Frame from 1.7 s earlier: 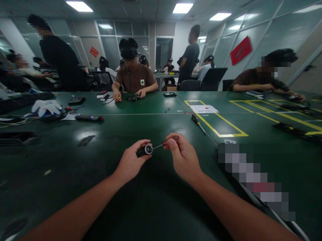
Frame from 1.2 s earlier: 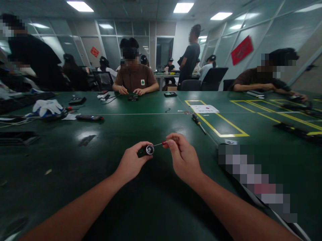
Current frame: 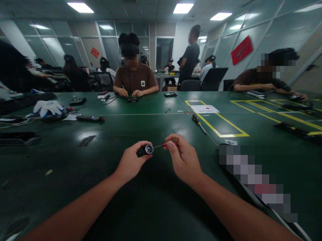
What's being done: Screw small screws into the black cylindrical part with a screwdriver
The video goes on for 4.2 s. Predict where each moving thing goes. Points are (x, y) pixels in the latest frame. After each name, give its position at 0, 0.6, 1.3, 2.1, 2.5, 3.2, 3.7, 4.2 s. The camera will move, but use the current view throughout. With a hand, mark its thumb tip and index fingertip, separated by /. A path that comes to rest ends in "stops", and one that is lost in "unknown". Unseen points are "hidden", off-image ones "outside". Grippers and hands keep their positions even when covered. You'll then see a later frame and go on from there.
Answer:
small red-handled screwdriver: (165, 145) (164, 145) (165, 144) (164, 144) (164, 145) (166, 144) (167, 142) (173, 136)
left hand: (151, 155)/(152, 145) (150, 155)/(152, 146) (149, 154)/(152, 146) (149, 155)/(151, 146) (148, 155)/(150, 145) (148, 154)/(150, 146) (148, 154)/(151, 145) (158, 160)/(163, 157)
right hand: (169, 141)/(165, 140) (164, 145)/(162, 140) (168, 140)/(165, 141) (166, 142)/(163, 142) (167, 143)/(164, 142) (167, 142)/(165, 142) (169, 140)/(167, 141) (176, 134)/(173, 134)

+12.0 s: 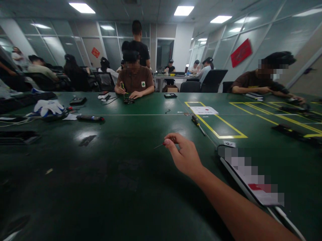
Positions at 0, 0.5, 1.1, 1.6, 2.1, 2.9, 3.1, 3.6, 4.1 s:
small red-handled screwdriver: (165, 143) (170, 133) (170, 139) (167, 142) (162, 143) stops
right hand: (166, 139)/(165, 140) (172, 134)/(172, 131) (172, 137)/(172, 137) (168, 143)/(166, 142) (165, 146)/(162, 142) stops

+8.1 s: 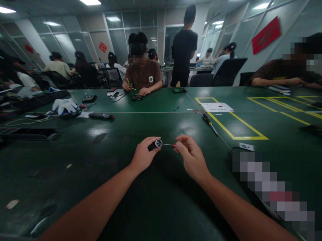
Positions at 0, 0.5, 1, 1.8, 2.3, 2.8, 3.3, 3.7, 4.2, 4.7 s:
small red-handled screwdriver: (175, 145) (180, 140) (177, 141) (177, 141) (178, 140) (176, 142) (174, 146) (176, 141) stops
right hand: (178, 141)/(175, 142) (186, 133)/(182, 137) (181, 138)/(178, 139) (181, 138)/(178, 139) (182, 137)/(180, 138) (178, 141)/(175, 139) (177, 141)/(175, 141) (183, 135)/(177, 139) (181, 137)/(177, 139) (180, 139)/(176, 140)

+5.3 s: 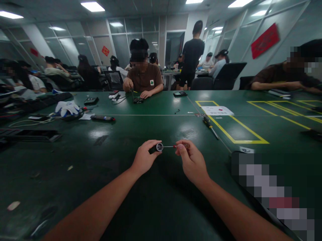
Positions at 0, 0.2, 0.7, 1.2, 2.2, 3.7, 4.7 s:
right hand: (179, 144)/(176, 144) (180, 144)/(177, 144) (180, 144)/(177, 144) (179, 146)/(175, 148) (184, 139)/(181, 141) (181, 140)/(178, 143) (181, 142)/(178, 144)

